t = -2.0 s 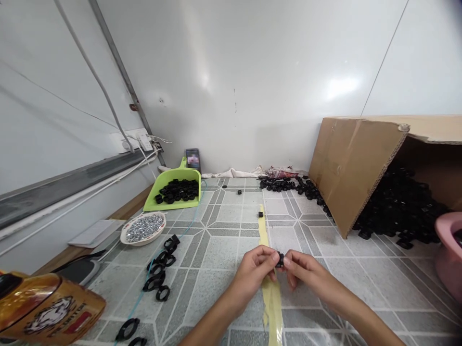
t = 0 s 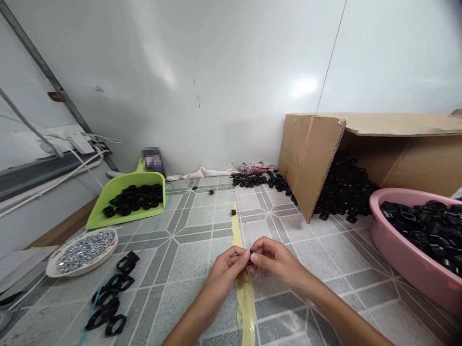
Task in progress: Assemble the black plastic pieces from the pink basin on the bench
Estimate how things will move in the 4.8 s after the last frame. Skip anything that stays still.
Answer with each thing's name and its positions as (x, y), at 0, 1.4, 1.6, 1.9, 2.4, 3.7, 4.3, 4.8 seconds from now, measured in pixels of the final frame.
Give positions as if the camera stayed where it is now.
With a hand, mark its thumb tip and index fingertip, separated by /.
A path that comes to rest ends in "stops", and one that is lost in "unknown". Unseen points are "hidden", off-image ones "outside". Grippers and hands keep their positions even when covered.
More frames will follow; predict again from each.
black plastic ring: (133, 258) (134, 257) (140, 248) (169, 235) (226, 251) (246, 255) (247, 262) (249, 263)
small black plastic insert: (233, 212) (233, 212) (233, 212) (233, 212) (232, 216) (253, 253) (250, 259) (252, 261)
left hand: (251, 248)/(254, 262) (142, 249)/(132, 260) (142, 252)/(138, 262) (178, 236)/(173, 241) (235, 254)/(235, 248) (249, 256)/(252, 260) (250, 253)/(252, 264) (250, 254)/(252, 268)

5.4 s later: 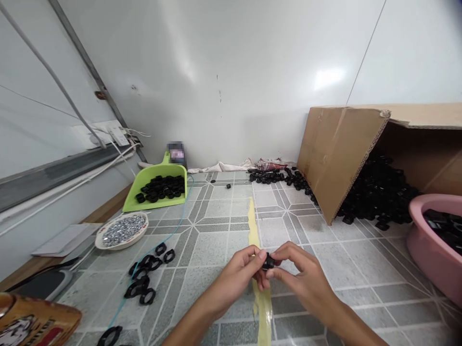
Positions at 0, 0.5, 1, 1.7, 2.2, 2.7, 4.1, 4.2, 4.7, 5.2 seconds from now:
left hand: (268, 250)/(271, 269) (271, 254)/(271, 268) (266, 248)/(267, 265) (267, 250)/(269, 262) (268, 253)/(267, 266) (267, 247)/(267, 258) (268, 250)/(265, 262) stops
right hand: (269, 268)/(272, 267) (271, 263)/(277, 271) (272, 263)/(267, 259) (269, 261)/(264, 258) (271, 266)/(269, 274) (268, 258)/(264, 256) (268, 261)/(267, 258) (270, 253)/(271, 266) (268, 263)/(268, 256) (271, 258)/(268, 262)

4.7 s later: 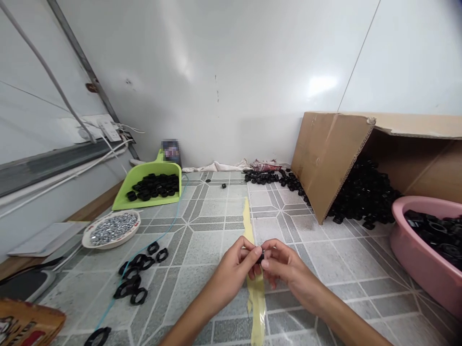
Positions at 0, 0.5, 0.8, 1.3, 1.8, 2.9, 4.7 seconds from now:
left hand: (262, 248)/(257, 257) (263, 250)/(259, 260) (263, 248)/(258, 259) (261, 248)/(258, 261) (262, 248)/(258, 262) (263, 248)/(259, 260) (225, 273)/(222, 275)
right hand: (262, 260)/(262, 254) (265, 256)/(262, 259) (263, 252)/(263, 273) (260, 258)/(262, 263) (260, 259)/(261, 265) (264, 257)/(261, 274) (340, 252)/(335, 244)

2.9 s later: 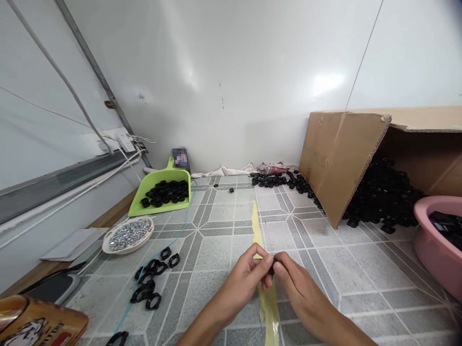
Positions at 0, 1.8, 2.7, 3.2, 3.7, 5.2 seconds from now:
black plastic ring: hidden (225, 280) (232, 224) (264, 236) (276, 240) (278, 246)
small black plastic insert: (231, 190) (231, 190) (230, 194) (271, 240) (284, 235) (283, 240)
left hand: (273, 254)/(270, 266) (236, 279)/(233, 281) (236, 217)/(235, 222) (260, 226)/(268, 238) (277, 239)/(278, 248) (278, 240)/(280, 249)
right hand: (275, 263)/(273, 281) (357, 259)/(351, 250) (228, 195)/(232, 195) (276, 242)/(272, 241) (277, 243)/(274, 241) (281, 241)/(280, 253)

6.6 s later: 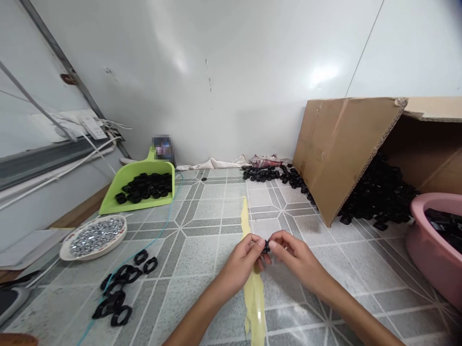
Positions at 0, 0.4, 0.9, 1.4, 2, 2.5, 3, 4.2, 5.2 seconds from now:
black plastic ring: (150, 265) (150, 265) (150, 265) (150, 265) (150, 265) (150, 265) (150, 265) (177, 256) (229, 227)
left hand: (266, 239)/(267, 251) (266, 237)/(266, 249) (267, 239)/(267, 251) (267, 240)/(266, 250) (266, 239)/(265, 250) (269, 241)/(268, 256) (272, 247)/(272, 254) (183, 261)/(183, 253) (229, 224)/(230, 222)
right hand: (270, 242)/(272, 255) (269, 241)/(271, 256) (266, 248)/(265, 248) (267, 244)/(264, 249) (267, 243)/(265, 251) (270, 247)/(273, 266) (271, 243)/(274, 262) (427, 272)/(417, 251) (261, 180)/(264, 176)

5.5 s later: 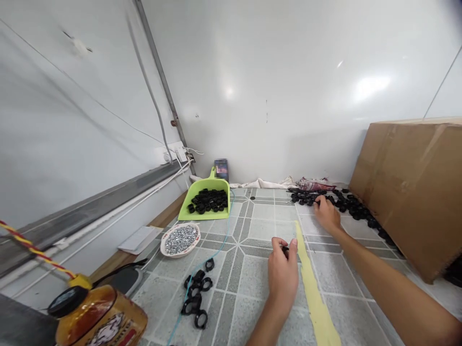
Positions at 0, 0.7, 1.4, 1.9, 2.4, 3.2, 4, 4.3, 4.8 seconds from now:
black plastic ring: (286, 251) (324, 279) (337, 292) (342, 299) (345, 299) (346, 309) (343, 307) (346, 306) (348, 311)
small black plastic insert: (318, 203) (336, 279) (333, 290) (338, 297) (340, 296) (343, 308) (343, 303) (345, 302) (347, 307)
left hand: (293, 240)/(290, 247) (328, 283)/(329, 284) (321, 290)/(329, 284) (329, 300)/(336, 303) (330, 299)/(336, 308) (343, 313)/(336, 323) (344, 307)/(335, 320) (344, 305)/(337, 317) (343, 308)/(339, 309)
right hand: (316, 202)/(315, 201) (339, 286)/(329, 272) (342, 298)/(336, 292) (347, 306)/(334, 293) (349, 305)/(343, 303) (360, 316)/(348, 314) (352, 304)/(345, 295) (352, 305)/(350, 309) (350, 306)/(350, 310)

